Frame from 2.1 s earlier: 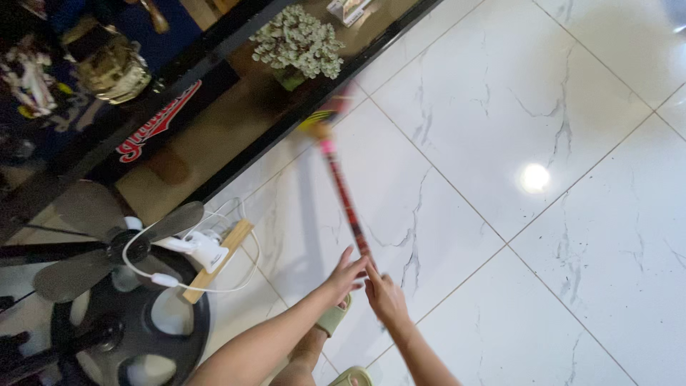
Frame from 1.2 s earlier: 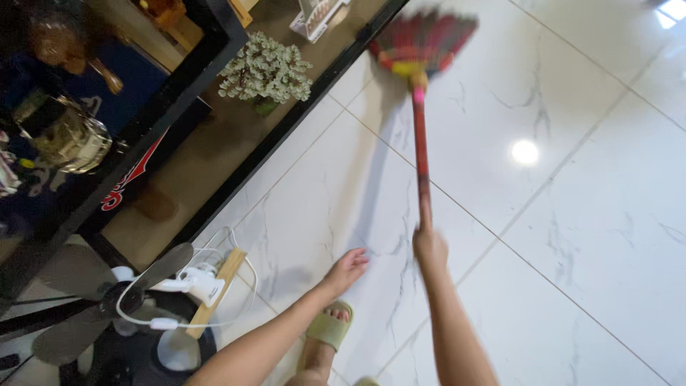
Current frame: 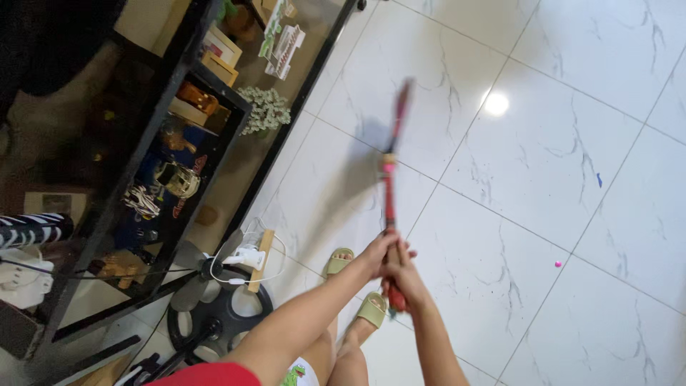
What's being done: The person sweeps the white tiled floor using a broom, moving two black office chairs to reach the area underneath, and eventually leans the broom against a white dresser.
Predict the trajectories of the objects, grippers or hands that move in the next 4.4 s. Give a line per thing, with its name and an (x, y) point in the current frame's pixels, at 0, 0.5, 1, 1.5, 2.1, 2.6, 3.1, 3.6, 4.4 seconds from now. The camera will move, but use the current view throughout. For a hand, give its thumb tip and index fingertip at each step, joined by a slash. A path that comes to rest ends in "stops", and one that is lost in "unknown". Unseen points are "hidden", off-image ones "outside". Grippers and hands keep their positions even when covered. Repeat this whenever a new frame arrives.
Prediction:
red broom: (389, 180) (356, 176) (394, 253) (469, 257) (485, 383) outside outside outside (474, 253)
left hand: (398, 236)/(399, 235) (376, 212)/(382, 221) (419, 303)/(427, 320) (447, 323)/(448, 333) outside outside outside outside (444, 335)/(444, 332)
right hand: (383, 269)/(395, 237) (369, 223)/(369, 224) (409, 329)/(405, 313) (450, 349)/(459, 326) (461, 377)/(464, 383) outside outside outside (421, 348)/(415, 346)

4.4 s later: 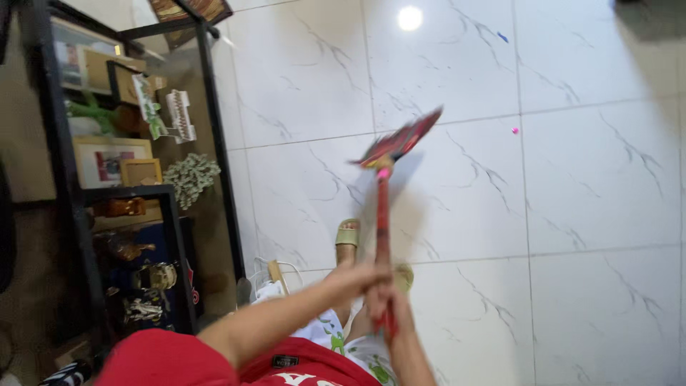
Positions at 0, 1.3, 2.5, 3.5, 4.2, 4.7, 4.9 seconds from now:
red broom: (383, 191) (311, 190) (442, 102) (567, 91) (592, 122) (592, 86) (552, 97)
left hand: (393, 268)/(395, 265) (330, 198)/(336, 208) (458, 149)/(471, 159) (554, 153)/(549, 166) (533, 140)/(528, 152) (565, 160)/(562, 171) (527, 126)/(524, 135)
right hand: (382, 288)/(377, 290) (331, 213)/(330, 216) (465, 168)/(455, 156) (572, 156)/(574, 151) (541, 145)/(541, 147) (575, 151)/(574, 140) (535, 114)/(534, 119)

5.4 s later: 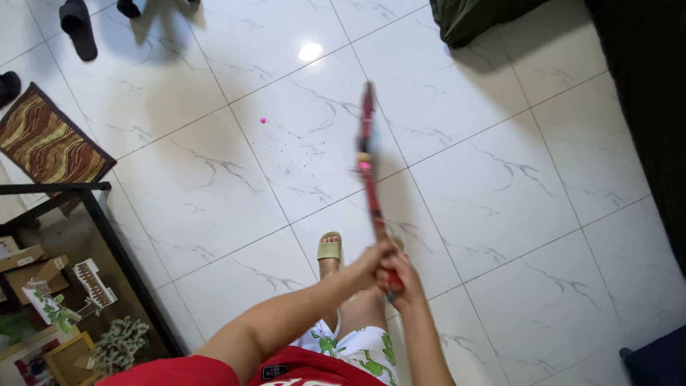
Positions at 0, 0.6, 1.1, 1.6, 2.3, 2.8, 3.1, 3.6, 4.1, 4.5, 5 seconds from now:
red broom: (368, 178) (372, 115) (512, 66) (389, 51) outside outside outside outside outside outside outside
left hand: (390, 249)/(395, 255) (373, 149)/(377, 155) (491, 132)/(493, 141) (424, 114)/(432, 117) (373, 36)/(383, 38) (409, 0)/(417, 4) outside outside outside outside outside
right hand: (387, 262)/(387, 248) (373, 156)/(374, 148) (514, 132)/(520, 112) (430, 103)/(426, 94) (373, 24)/(382, 16) outside outside outside outside outside outside

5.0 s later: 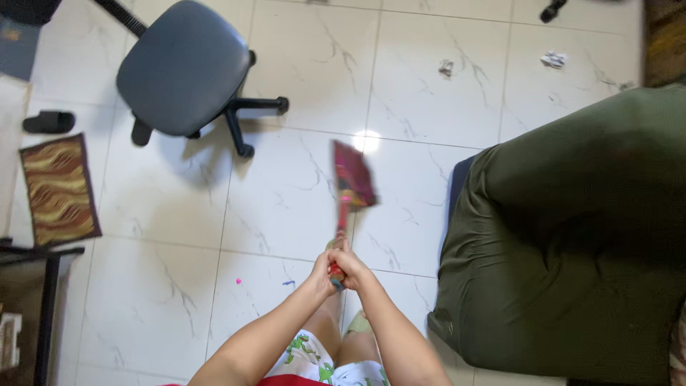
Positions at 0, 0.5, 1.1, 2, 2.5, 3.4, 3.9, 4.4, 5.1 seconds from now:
red broom: (344, 207) (445, 136) (388, 122) (422, 98) (451, 113) (556, 85) outside outside outside
left hand: (338, 247)/(341, 252) (413, 229)/(420, 235) (417, 181)/(419, 194) (440, 146)/(445, 155) (445, 151)/(449, 153) (501, 87)/(494, 96) (497, 43)/(498, 56) (569, 12)/(554, 34) outside/(622, 14)
right hand: (334, 258)/(343, 239) (437, 205)/(452, 186) (423, 180)/(422, 169) (442, 157)/(441, 145) (433, 152)/(433, 148) (519, 91)/(522, 96) (524, 35)/(515, 38) (620, 24)/(629, 23) outside

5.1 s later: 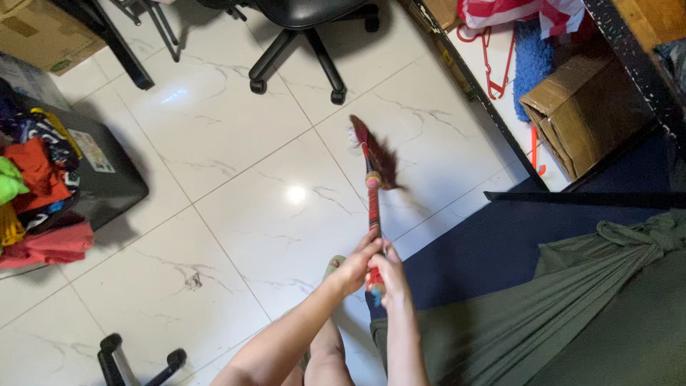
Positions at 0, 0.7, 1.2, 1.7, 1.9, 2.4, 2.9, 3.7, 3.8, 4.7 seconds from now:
red broom: (373, 193) (351, 212) (416, 212) (343, 265) (356, 264) (326, 278) (327, 243) (312, 241) (347, 209) (445, 111)
left hand: (377, 244)/(375, 232) (357, 272)/(359, 266) (376, 295)/(377, 278) (317, 331)/(321, 316) (331, 363)/(343, 342) (279, 302)/(289, 310) (313, 303)/(318, 311) (328, 326)/(327, 319) (349, 281)/(344, 274) (386, 173)/(384, 175)
right hand: (372, 258)/(373, 241) (352, 277)/(355, 252) (393, 278)/(403, 257) (334, 345)/(350, 319) (337, 370)/(360, 338) (291, 311)/(291, 314) (309, 307)/(329, 280) (298, 385)/(319, 346) (325, 320)/(340, 290) (420, 167)/(421, 161)

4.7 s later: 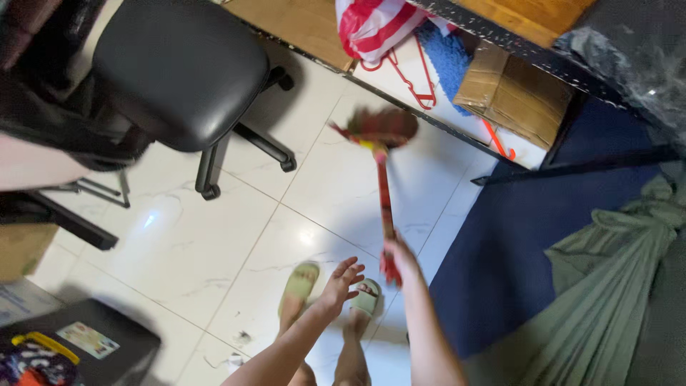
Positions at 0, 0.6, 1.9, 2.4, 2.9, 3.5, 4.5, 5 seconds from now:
red broom: (382, 172) (458, 174) (343, 345) (411, 242) (361, 327) (297, 277) (134, 288) (63, 325)
black office chair: (180, 77) (180, 77) (180, 77) (180, 77) (180, 77) (180, 77) (165, 70) (171, 69)
left hand: (355, 266)/(356, 259) (341, 260)/(345, 254) outside (291, 331)/(306, 309) (259, 298)/(265, 291) (233, 312)/(242, 308) outside outside
right hand: (385, 241)/(384, 230) (436, 208)/(432, 208) outside (375, 281)/(376, 279) (292, 362)/(288, 354) (248, 315)/(251, 306) (110, 350)/(104, 351) (16, 324)/(20, 330)

